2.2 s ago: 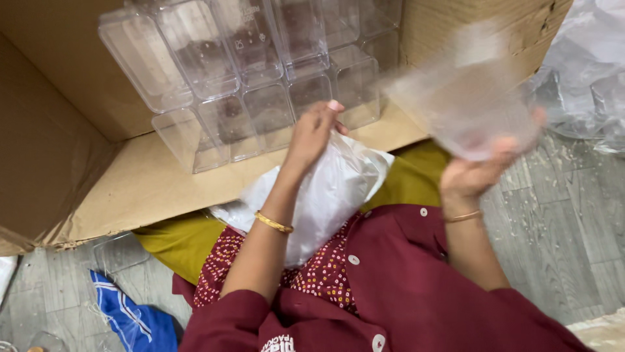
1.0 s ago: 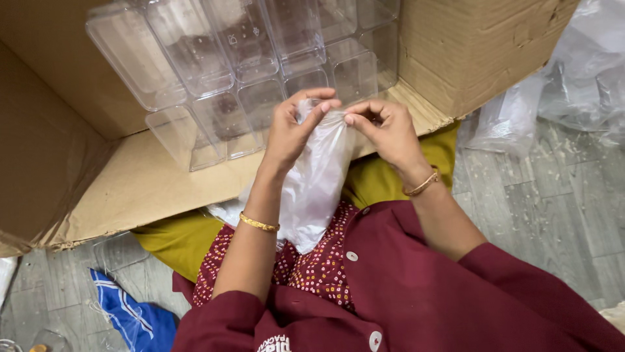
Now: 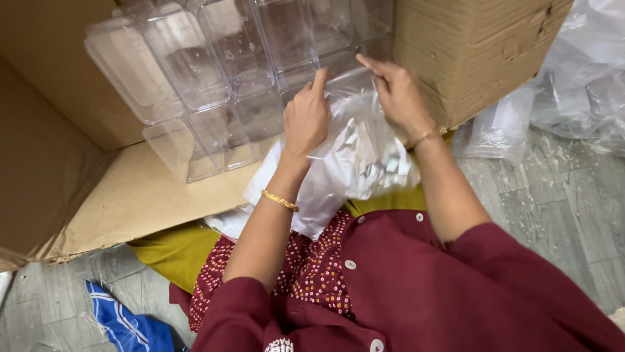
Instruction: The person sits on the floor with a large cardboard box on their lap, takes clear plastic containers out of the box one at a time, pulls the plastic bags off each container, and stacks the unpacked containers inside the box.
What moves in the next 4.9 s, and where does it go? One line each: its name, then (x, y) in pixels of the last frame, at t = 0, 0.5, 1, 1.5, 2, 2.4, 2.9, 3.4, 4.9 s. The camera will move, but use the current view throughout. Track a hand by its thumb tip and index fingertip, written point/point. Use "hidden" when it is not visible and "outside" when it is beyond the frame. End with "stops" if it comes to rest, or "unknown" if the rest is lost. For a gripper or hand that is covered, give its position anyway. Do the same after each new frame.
bunch of thin plastic bags: (327, 166) (316, 180) (309, 194) (334, 185) (337, 180) (330, 184) (323, 175) (314, 151) (332, 179)
clear plastic container: (288, 39) (335, 108) (365, 143) (552, 151) (560, 146) stops
clear plastic container: hidden hidden hidden (286, 41) (286, 41) (286, 41) (286, 41) (286, 41) (417, 159)
left hand: (325, 95)/(329, 70) (309, 96)/(314, 91) (324, 84)/(324, 77) (348, 100)/(346, 87) (343, 100)/(359, 104) (346, 115)/(351, 111) (323, 107)/(328, 101) (280, 64)/(273, 79) (358, 93)/(357, 97)
right hand: (376, 74)/(360, 53) (359, 83)/(362, 77) (376, 90)/(341, 105) (593, 188)/(574, 176) (458, 112)/(449, 99) (368, 126)/(363, 121) (361, 97)/(356, 98) (384, 41)/(371, 54) (463, 120)/(439, 126)

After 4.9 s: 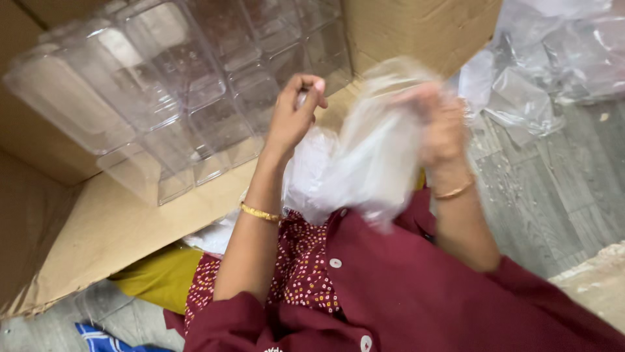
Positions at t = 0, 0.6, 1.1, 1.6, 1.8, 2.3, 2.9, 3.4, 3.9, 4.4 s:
bunch of thin plastic bags: (311, 174) (316, 173) (313, 170) (302, 167) (294, 156) (299, 159) (321, 202) (336, 205) (324, 186) (323, 184)
clear plastic container: (389, 142) (543, 60) stops
clear plastic container: hidden hidden (257, 90) (257, 90) (257, 90) (257, 90) (325, 120) (373, 124) (469, 84) (467, 85)
left hand: (321, 83)/(321, 88) (318, 112)/(321, 98) (297, 102)/(312, 108) (256, 107)/(273, 118) (250, 106)/(247, 120) (248, 100)/(246, 83) (315, 139)/(315, 133) (356, 126)/(354, 103) (326, 111)/(326, 97) (305, 101)/(319, 98)
right hand: (429, 94)/(406, 104) (558, 76)/(541, 73) (322, 130)/(319, 123) (317, 116)/(314, 129) (334, 77)/(329, 80) (308, 86)/(292, 69) (346, 105)/(337, 97) (392, 162)/(425, 100) (469, 100)/(470, 97) (335, 126)/(333, 117)

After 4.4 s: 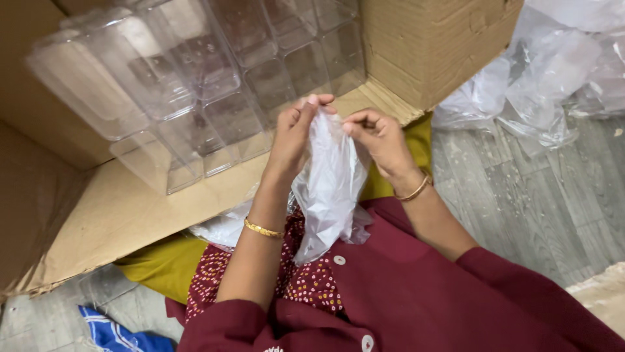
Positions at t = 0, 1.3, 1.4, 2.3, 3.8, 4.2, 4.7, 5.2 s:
bunch of thin plastic bags: (329, 184) (324, 188) (317, 173) (314, 150) (332, 199) (331, 202) (339, 190) (337, 178)
clear plastic container: (309, 70) (309, 70) (309, 70) (307, 79) (390, 142) (354, 140) (486, 89) (533, 55)
left hand: (316, 100)/(330, 98) (293, 108)/(296, 120) (299, 96)/(297, 108) (281, 72)/(279, 59) (355, 129)/(353, 113) (355, 135)/(352, 120) (369, 116)/(364, 103) (322, 89)/(343, 95)
right hand: (345, 127)/(342, 118) (368, 88)/(363, 107) (379, 73)/(374, 83) (332, 62)/(317, 34) (410, 110)/(405, 105) (396, 107)/(390, 103) (500, 115)/(508, 112) (445, 96)/(449, 77)

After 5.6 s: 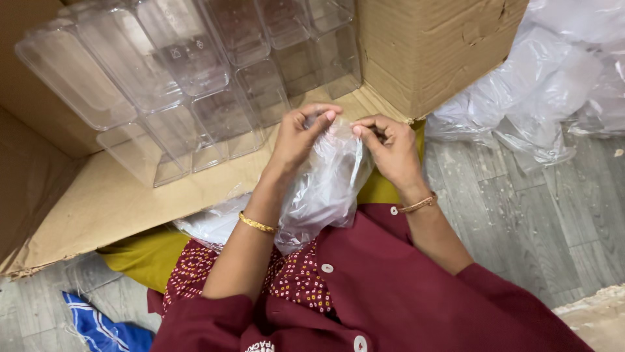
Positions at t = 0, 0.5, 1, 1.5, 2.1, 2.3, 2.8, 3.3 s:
bunch of thin plastic bags: (327, 184) (342, 157) (333, 143) (341, 188) (344, 208) (349, 213) (326, 202) (317, 224)
clear plastic container: (338, 63) (338, 63) (341, 70) (361, 115) (365, 139) (365, 140) (376, 148) (374, 166)
left hand: (331, 114)/(338, 112) (316, 84)/(311, 92) (317, 66)/(314, 79) (344, 103)/(347, 64) (342, 111)/(340, 118) (344, 112)/(345, 119) (340, 120)/(339, 120) (381, 159)/(383, 144)
right hand: (359, 129)/(357, 126) (378, 79)/(372, 77) (384, 69)/(383, 64) (409, 116)/(410, 93) (403, 113)/(395, 111) (407, 128)/(404, 116) (396, 134)/(399, 120) (412, 199)/(418, 116)

